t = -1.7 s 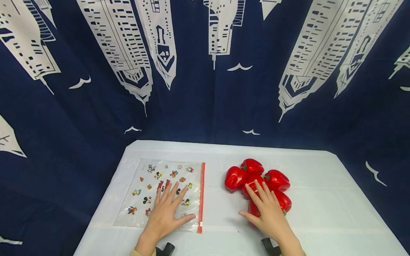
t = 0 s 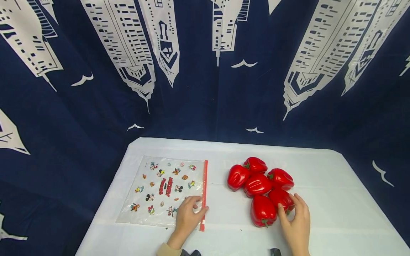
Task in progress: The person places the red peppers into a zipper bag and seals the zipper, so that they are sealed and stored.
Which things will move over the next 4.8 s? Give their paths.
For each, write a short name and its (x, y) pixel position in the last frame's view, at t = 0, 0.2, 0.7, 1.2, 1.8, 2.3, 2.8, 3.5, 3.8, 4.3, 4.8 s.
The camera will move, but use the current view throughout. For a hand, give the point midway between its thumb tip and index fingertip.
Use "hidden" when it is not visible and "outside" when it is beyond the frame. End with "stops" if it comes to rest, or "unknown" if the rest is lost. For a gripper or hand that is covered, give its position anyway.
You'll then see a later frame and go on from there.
red bell pepper: (281, 201) (281, 201) (281, 201) (282, 202) (283, 204) (283, 200) (270, 194) (242, 191) (229, 190) (215, 193) (213, 197)
right hand: (290, 200) (291, 201) (292, 202) (291, 204) (290, 204) (289, 197) (277, 193) (248, 189) (235, 190) (222, 192) (220, 196)

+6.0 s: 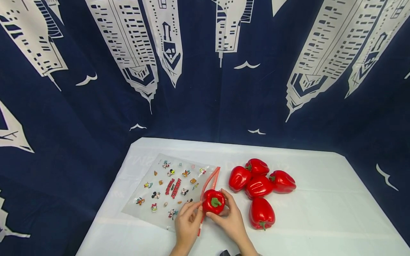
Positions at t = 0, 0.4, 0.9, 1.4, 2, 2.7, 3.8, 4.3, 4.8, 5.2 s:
clear cartoon-print zipper bag: (172, 193) (173, 193) (173, 192) (172, 191) (169, 191) (165, 193) stops
red bell pepper: (213, 202) (211, 201) (207, 200) (203, 200) (196, 198) (190, 199) stops
left hand: (206, 205) (208, 206) (207, 205) (207, 205) (206, 204) (207, 205) (201, 204) (198, 202) stops
right hand: (219, 200) (217, 201) (215, 200) (213, 202) (209, 203) (205, 204) (215, 206) (237, 201) (265, 199) (278, 205)

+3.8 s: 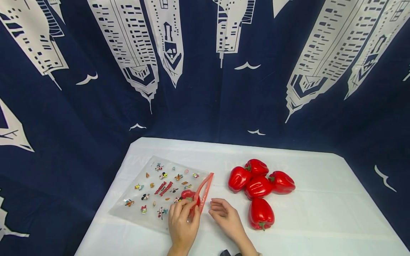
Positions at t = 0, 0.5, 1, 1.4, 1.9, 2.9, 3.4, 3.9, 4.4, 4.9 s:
red bell pepper: (261, 214) (261, 214) (261, 214) (261, 214) (262, 214) (259, 210) (242, 202) (225, 194) (212, 193) (207, 192)
left hand: (201, 204) (198, 202) (197, 201) (195, 201) (195, 201) (195, 201) (195, 201) (195, 201) (195, 199) (196, 197)
right hand: (215, 206) (236, 201) (265, 199) (278, 205) (270, 213) (265, 208) (249, 202) (232, 194) (219, 194) (216, 194)

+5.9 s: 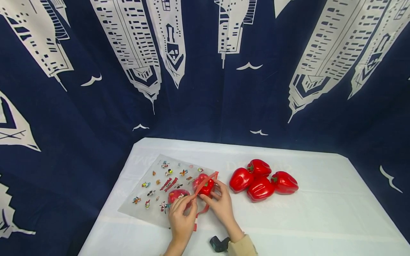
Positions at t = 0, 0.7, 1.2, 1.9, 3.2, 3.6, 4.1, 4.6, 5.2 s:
red bell pepper: (261, 189) (261, 189) (261, 189) (259, 188) (259, 192) (258, 194) (252, 197) (245, 196) (226, 198)
right hand: (212, 187) (212, 188) (226, 187) (261, 184) (272, 191) (270, 195) (262, 197) (254, 196) (235, 197)

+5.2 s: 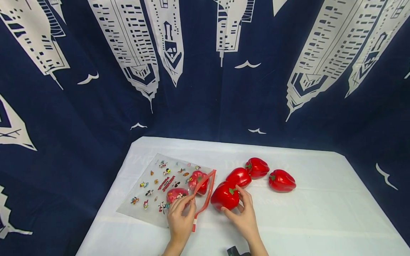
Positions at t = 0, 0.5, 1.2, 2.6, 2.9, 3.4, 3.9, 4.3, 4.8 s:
red bell pepper: (225, 196) (211, 199) (205, 199) (193, 195) (192, 195) (189, 196) stops
right hand: (233, 195) (219, 199) (211, 200) (204, 201) (205, 201) (229, 192) (249, 185) (249, 183) (245, 182)

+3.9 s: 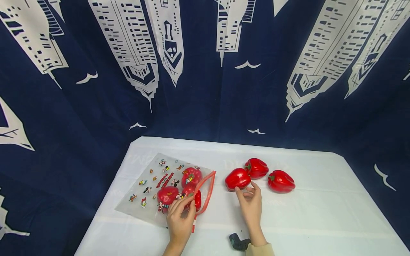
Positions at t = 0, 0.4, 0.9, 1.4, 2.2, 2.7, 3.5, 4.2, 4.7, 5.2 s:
red bell pepper: (238, 179) (237, 179) (233, 180) (229, 179) (227, 181) (219, 183) (209, 187) (203, 187) (201, 186) (199, 184)
right hand: (249, 185) (249, 183) (244, 183) (241, 183) (239, 184) (230, 187) (217, 193) (213, 192) (209, 190) (209, 188)

